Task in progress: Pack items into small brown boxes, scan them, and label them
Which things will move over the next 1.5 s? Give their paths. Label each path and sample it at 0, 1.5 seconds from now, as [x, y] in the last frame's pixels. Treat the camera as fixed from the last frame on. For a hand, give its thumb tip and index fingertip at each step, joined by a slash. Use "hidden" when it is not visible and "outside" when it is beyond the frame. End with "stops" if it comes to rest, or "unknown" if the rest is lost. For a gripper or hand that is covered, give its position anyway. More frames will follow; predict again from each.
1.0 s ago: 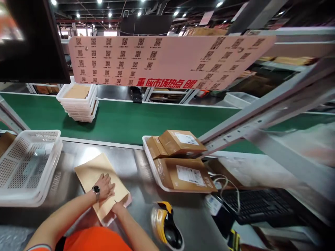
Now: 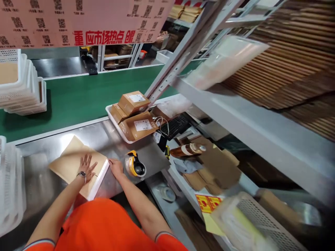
right hand: [109, 162]/[107, 162] [169, 188]/[162, 185]

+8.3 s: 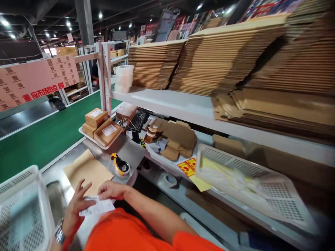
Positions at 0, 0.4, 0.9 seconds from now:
white shipping label: [97, 208] [122, 176] [142, 175]
right hand: [98, 198]/[98, 197] [132, 177]/[129, 183] [160, 182]/[153, 186]

